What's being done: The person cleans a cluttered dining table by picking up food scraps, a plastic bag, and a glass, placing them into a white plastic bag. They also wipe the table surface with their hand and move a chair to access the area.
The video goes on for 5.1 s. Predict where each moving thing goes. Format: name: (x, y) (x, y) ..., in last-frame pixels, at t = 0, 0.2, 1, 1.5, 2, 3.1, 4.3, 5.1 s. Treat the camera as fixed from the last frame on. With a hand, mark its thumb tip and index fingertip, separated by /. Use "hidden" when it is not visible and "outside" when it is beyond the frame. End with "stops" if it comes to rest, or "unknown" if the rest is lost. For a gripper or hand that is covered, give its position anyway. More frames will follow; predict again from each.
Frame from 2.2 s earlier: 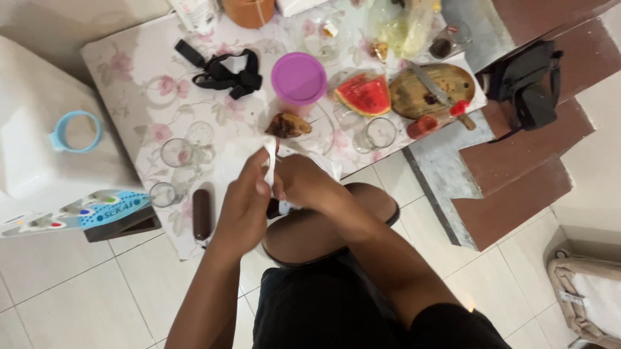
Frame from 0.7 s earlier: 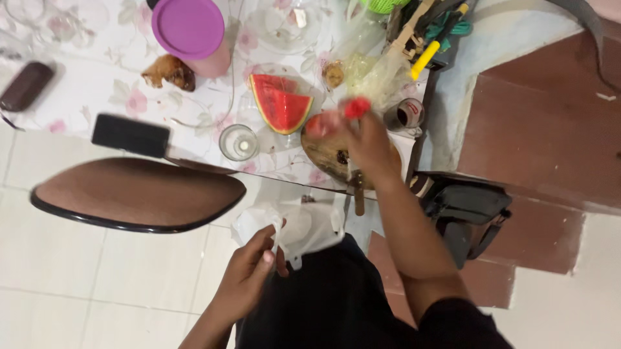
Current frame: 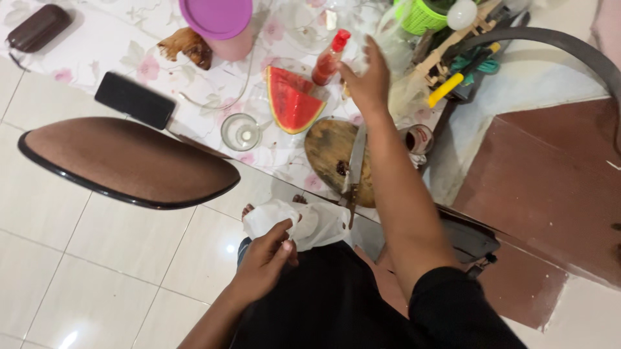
white plastic bag: (299, 223) (301, 218) (313, 211) (307, 205) (310, 203) (300, 224) (192, 243) (125, 237)
clear bag with pale yellow contents: (404, 87) (404, 87) (385, 80) (410, 151) hidden (301, 223) hidden hidden
clear bag with small fried snack: (351, 83) (351, 83) (351, 83) (351, 83) (351, 83) (354, 83) (195, 79) (175, 50)
wrapped brown roasted meat: (186, 47) (186, 47) (186, 47) (186, 47) (186, 47) (186, 47) (186, 44) (183, 29)
left hand: (290, 241)/(293, 222) (291, 238)/(296, 218) (295, 230)/(301, 210) (289, 221)/(293, 200) (293, 224)/(296, 204) (275, 243)/(284, 223) (187, 261)/(208, 239) (104, 251)/(139, 226)
right hand: (340, 68)/(369, 40) (400, 91)/(441, 84) (377, 105)/(380, 90) (409, 172)/(413, 150) (288, 206)/(293, 186) (364, 65)/(367, 72) (220, 81)/(220, 72) (198, 39)/(206, 40)

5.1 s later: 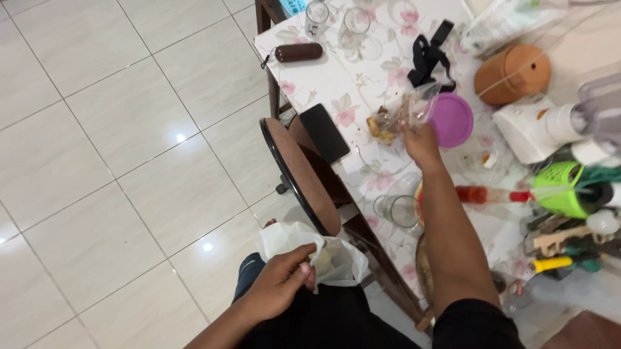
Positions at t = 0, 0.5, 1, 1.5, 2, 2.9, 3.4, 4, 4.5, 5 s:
white plastic bag: (316, 254) (264, 232) (94, 100) outside outside outside outside outside outside outside
clear bag with pale yellow contents: hidden (267, 229) hidden hidden hidden hidden outside outside outside outside
clear bag with small fried snack: (386, 126) (360, 113) (62, 63) outside outside outside outside outside outside outside
wrapped brown roasted meat: (398, 114) (365, 96) (54, 76) outside outside outside outside outside outside outside
left hand: (309, 260)/(318, 248) (236, 228)/(257, 214) (56, 93)/(110, 82) outside outside outside outside outside outside outside
right hand: (403, 126)/(403, 128) (389, 94)/(390, 102) (133, 19)/(122, 18) outside outside outside outside outside outside outside

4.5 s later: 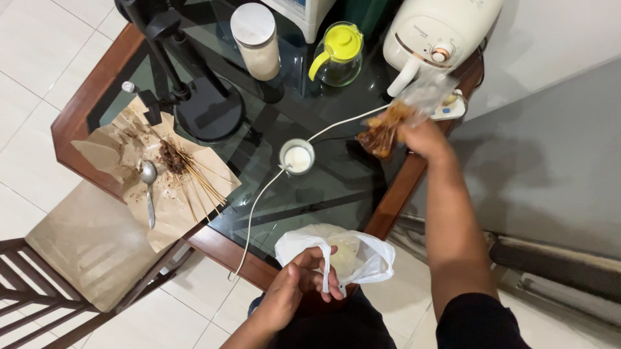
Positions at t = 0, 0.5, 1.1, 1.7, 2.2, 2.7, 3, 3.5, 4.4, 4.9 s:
white plastic bag: (336, 255) (327, 250) (316, 258) (260, 329) outside outside outside outside (326, 263) (310, 274)
clear bag with pale yellow contents: (342, 255) (335, 249) (324, 256) (261, 333) outside outside outside outside (328, 263) (323, 270)
clear bag with small fried snack: (400, 114) (342, 69) (341, 74) (333, 87) stops
wrapped brown roasted meat: (379, 137) (324, 99) (328, 104) stops
brown paper wrapper with skewers and spoon: (160, 170) (160, 170) (160, 170) (160, 170) (160, 170) (170, 166) (151, 188) (250, 267) (390, 179) (388, 167)
left hand: (289, 261)/(335, 250) (283, 260)/(330, 246) (273, 279)/(321, 257) outside/(258, 328) outside outside outside outside (272, 254)/(319, 239) (266, 264)/(315, 241)
right hand: (396, 124)/(392, 115) (337, 82)/(333, 72) (344, 84)/(357, 71) (286, 169)/(277, 152) (210, 226)/(217, 211) (203, 187)/(200, 182) (195, 200)/(184, 193) (307, 259)/(293, 246) (404, 189)/(393, 177) (397, 176)/(385, 167)

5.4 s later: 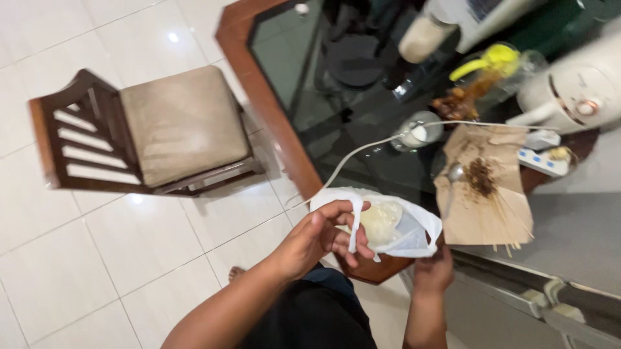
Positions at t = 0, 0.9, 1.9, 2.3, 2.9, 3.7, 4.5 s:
white plastic bag: (380, 224) outside outside outside outside outside outside
left hand: (314, 210)/(366, 204) outside outside outside outside outside outside
right hand: (446, 238)/(437, 224) outside outside outside outside outside outside

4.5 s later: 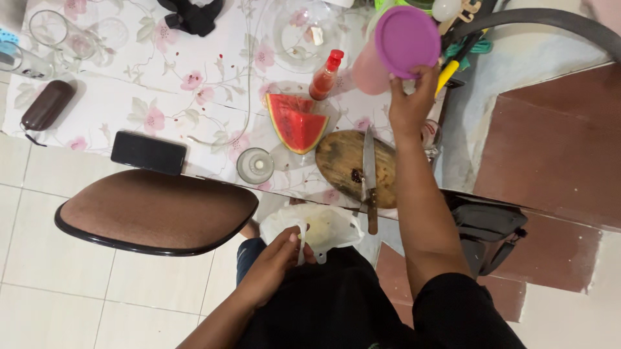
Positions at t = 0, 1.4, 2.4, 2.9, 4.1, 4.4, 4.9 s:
white plastic bag: (314, 229) (305, 259) (328, 258) (340, 246) (334, 234) (330, 237) (340, 235)
pink container with purple lid: (399, 49) hidden (368, 88) hidden hidden hidden hidden
kitchen knife with wooden handle: (370, 178) (370, 178) (387, 150) (386, 142) (396, 142) stops
small dark food scrap: (356, 175) (353, 208) hidden hidden hidden hidden hidden
left hand: (292, 237)/(305, 230) (294, 257)/(298, 245) (313, 260)/(319, 250) (322, 242)/(329, 241) (315, 232)/(320, 230) (312, 234)/(319, 231) (329, 238)/(329, 234)
right hand: (392, 78)/(410, 69) (355, 211)/(358, 208) (403, 191)/(406, 170) (413, 172)/(409, 159) (402, 169)/(405, 157) (398, 174)/(398, 163) (359, 235)/(365, 227)

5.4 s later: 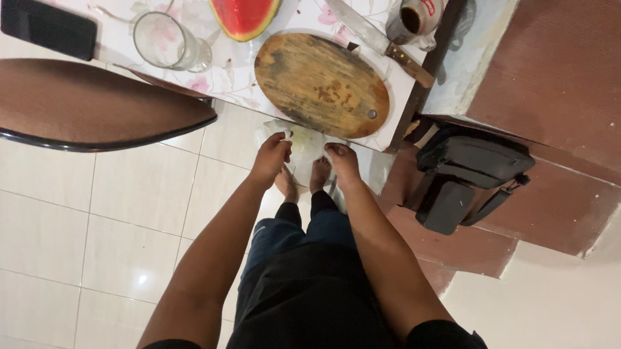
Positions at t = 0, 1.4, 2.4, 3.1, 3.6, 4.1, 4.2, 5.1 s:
kitchen knife with wooden handle: (379, 42) (379, 42) (379, 42) (372, 44) (368, 98) (345, 121) (342, 121) (350, 117)
left hand: (288, 144)/(287, 135) (265, 120)/(271, 126) (267, 121)/(272, 126) (262, 119)/(270, 126) (260, 119)/(269, 128) (254, 117)/(267, 127) (253, 117)/(267, 127) (248, 116)/(267, 127)
right hand: (326, 146)/(329, 142) (353, 154)/(358, 152) (403, 97)/(412, 80) (401, 86)/(403, 58) (389, 143)/(395, 126) (371, 161)/(373, 144) (367, 161)/(369, 145) (378, 147)/(376, 133)

